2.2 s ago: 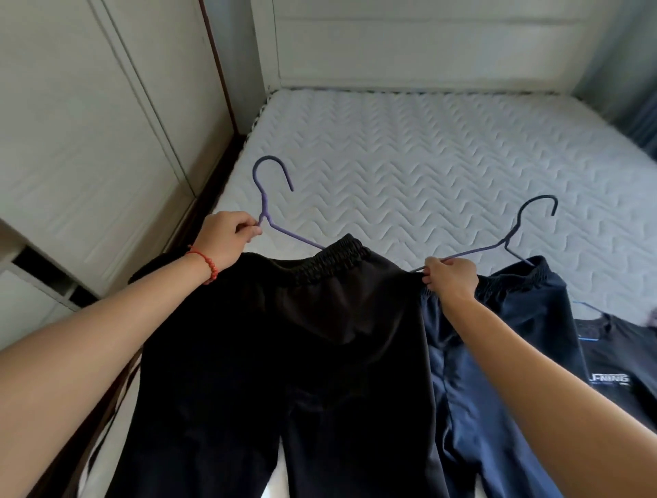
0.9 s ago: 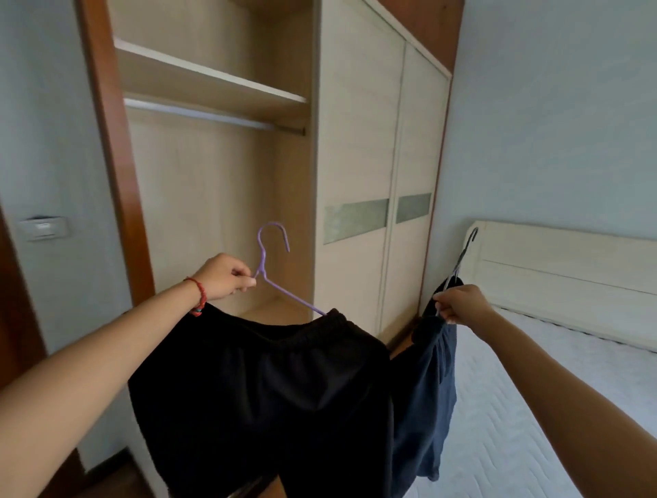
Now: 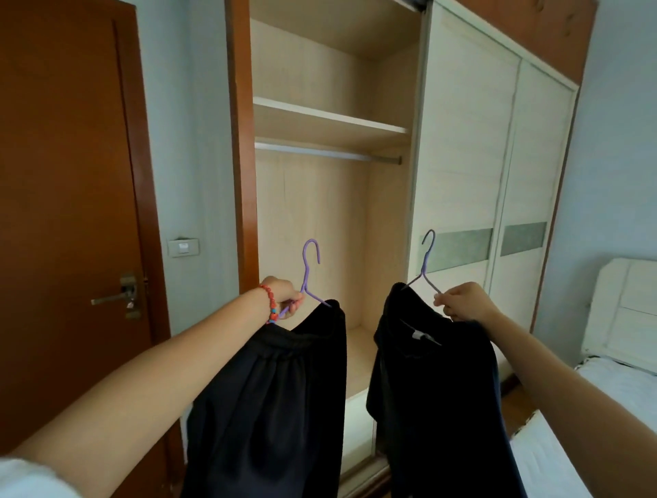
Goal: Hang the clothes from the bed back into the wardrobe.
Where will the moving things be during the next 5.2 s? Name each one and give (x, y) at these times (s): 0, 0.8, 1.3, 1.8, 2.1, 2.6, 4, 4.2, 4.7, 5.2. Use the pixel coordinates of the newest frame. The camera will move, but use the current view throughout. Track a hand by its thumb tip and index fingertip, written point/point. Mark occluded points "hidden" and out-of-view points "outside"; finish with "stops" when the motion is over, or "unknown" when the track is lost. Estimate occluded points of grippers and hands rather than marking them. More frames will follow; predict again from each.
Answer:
black trousers on purple hanger: (272, 416) (329, 327) (337, 310) (354, 294) (352, 275) (351, 253) (331, 224) (331, 225) (326, 230) (333, 255)
navy trousers on purple hanger: (436, 400) (401, 325) (391, 305) (396, 289) (394, 271) (394, 247) (375, 224) (377, 226) (376, 228) (363, 245)
left hand: (299, 298)/(304, 302) (322, 227)/(324, 229) (321, 222)/(322, 223) (339, 210)/(340, 212) (346, 201)/(345, 203) (355, 185)/(356, 186) (341, 173)/(342, 174) (339, 172)/(341, 174) (340, 174)/(341, 176) (336, 197)/(334, 198)
right hand: (435, 300)/(438, 309) (385, 236)/(388, 246) (368, 226)/(370, 235) (374, 215)/(374, 222) (379, 205)/(380, 211) (386, 189)/(388, 196) (373, 182)/(377, 185) (373, 183)/(377, 186) (375, 181)/(374, 187) (373, 200)/(371, 193)

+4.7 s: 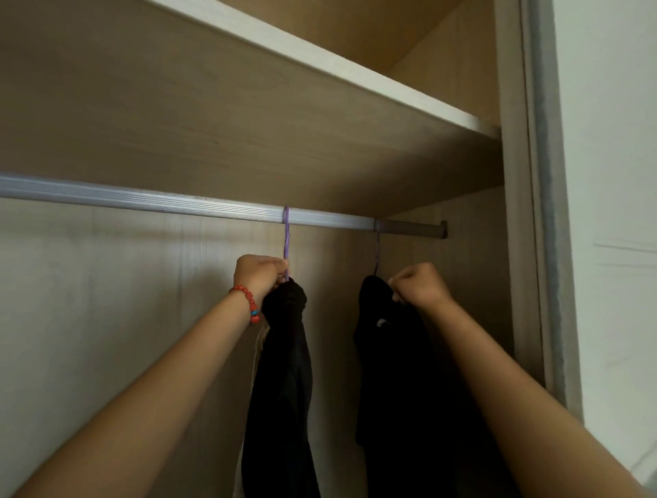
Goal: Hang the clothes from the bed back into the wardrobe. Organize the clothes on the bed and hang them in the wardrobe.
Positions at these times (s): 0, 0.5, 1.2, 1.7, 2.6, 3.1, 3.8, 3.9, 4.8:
black trousers on purple hanger: (280, 395) (288, 487) stops
navy trousers on purple hanger: (406, 390) (371, 451) stops
left hand: (288, 265)/(291, 268) (247, 352)/(248, 349) unknown
right hand: (391, 279)/(391, 297) (387, 356)/(382, 328) outside unknown

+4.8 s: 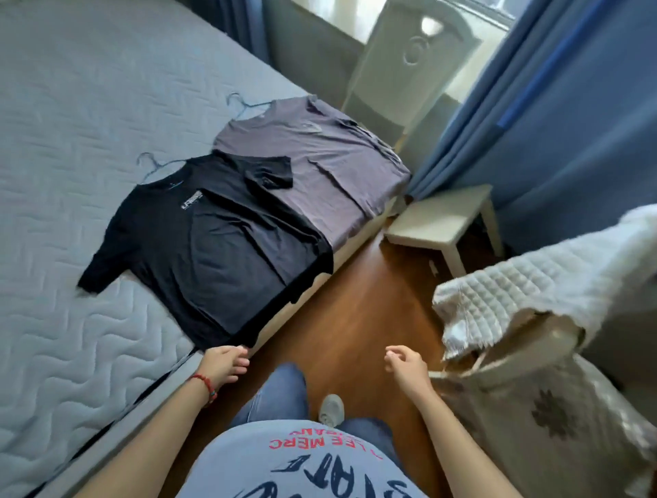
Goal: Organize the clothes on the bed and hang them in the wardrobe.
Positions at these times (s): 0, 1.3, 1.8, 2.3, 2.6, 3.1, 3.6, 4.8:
black T-shirt on blue hanger: (221, 246) (221, 246) (220, 247) (224, 243) (222, 231) (211, 187) (126, 178) outside
gray-purple T-shirt on blue hanger: (323, 159) (323, 159) (323, 159) (293, 152) (293, 134) (286, 72) outside outside
left hand: (241, 347)/(248, 354) (217, 146)/(221, 150) (184, 154)/(189, 162) (188, 155)/(189, 156) (184, 138)/(190, 138) (147, 71)/(158, 69) outside unknown
right hand: (389, 355)/(382, 353) (298, 115)/(297, 119) (262, 107)/(258, 101) (262, 105)/(263, 107) (259, 90)/(261, 93) (234, 35)/(237, 39) outside unknown

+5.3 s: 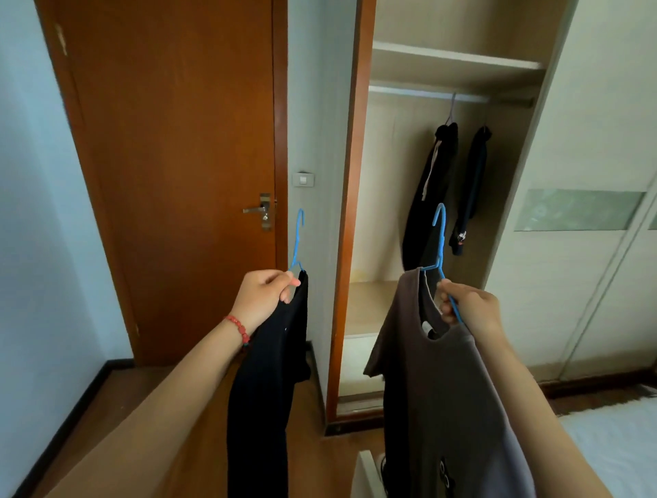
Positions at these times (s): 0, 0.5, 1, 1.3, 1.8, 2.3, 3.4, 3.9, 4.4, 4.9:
black T-shirt on blue hanger: (267, 390) (319, 279) (363, 234) (374, 221) (383, 211) (394, 185) (373, 155) (370, 155) stops
gray-purple T-shirt on blue hanger: (441, 406) (407, 287) (413, 223) (402, 204) (407, 189) (434, 161) (421, 145) stops
left hand: (287, 270)/(299, 288) (347, 213)/(353, 222) (375, 183)/(380, 189) (386, 172)/(391, 177) (396, 167)/(400, 170) (400, 144)/(404, 146) (381, 110)/(385, 113) (373, 110)/(377, 113) (369, 108)/(373, 113) (369, 108)/(370, 116)
right hand: (439, 281)/(440, 294) (433, 231)/(431, 240) (428, 194)/(426, 199) (428, 179)/(424, 184) (430, 168)/(427, 171) (436, 138)/(434, 142) (413, 119)/(413, 121) (410, 120)/(410, 123) stops

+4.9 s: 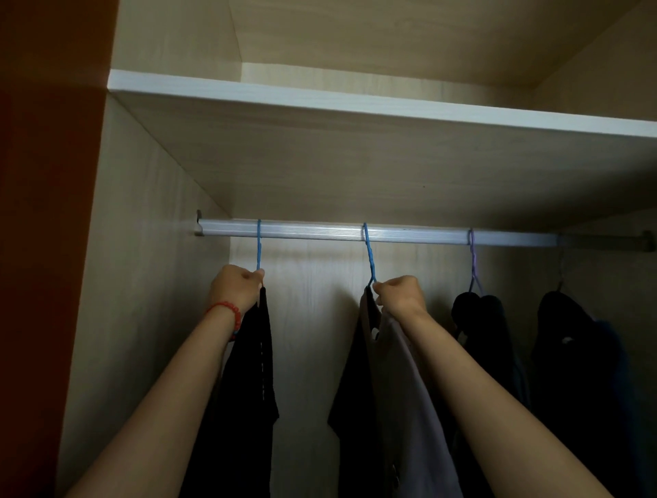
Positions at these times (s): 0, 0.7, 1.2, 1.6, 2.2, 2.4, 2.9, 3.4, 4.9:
black trousers on purple hanger: (491, 349) (519, 415) (496, 416) (511, 421) (560, 450) (560, 450) (560, 450) (560, 450) hidden
black T-shirt on blue hanger: (238, 406) (261, 371) (261, 371) (261, 371) (261, 371) (261, 371) (261, 371) (261, 371) hidden
gray-purple T-shirt on blue hanger: (390, 411) (418, 432) (421, 439) (442, 441) (549, 456) (549, 456) (549, 456) (549, 456) hidden
white sliding wardrobe door: outside outside outside outside outside outside outside outside (501, 415)
left hand: (261, 269)/(265, 286) (381, 300)/(377, 305) (374, 298)/(376, 309) (381, 301)/(385, 316) (450, 280)/(439, 273) (558, 297)/(529, 286) (548, 324)/(528, 313) (575, 353)/(542, 320) outside
right hand: (376, 282)/(375, 297) (494, 312)/(498, 312) (487, 318)/(496, 326) (509, 323)/(521, 334) (552, 304)/(546, 301) (655, 281)/(645, 263) outside outside (113, 337)/(190, 289)

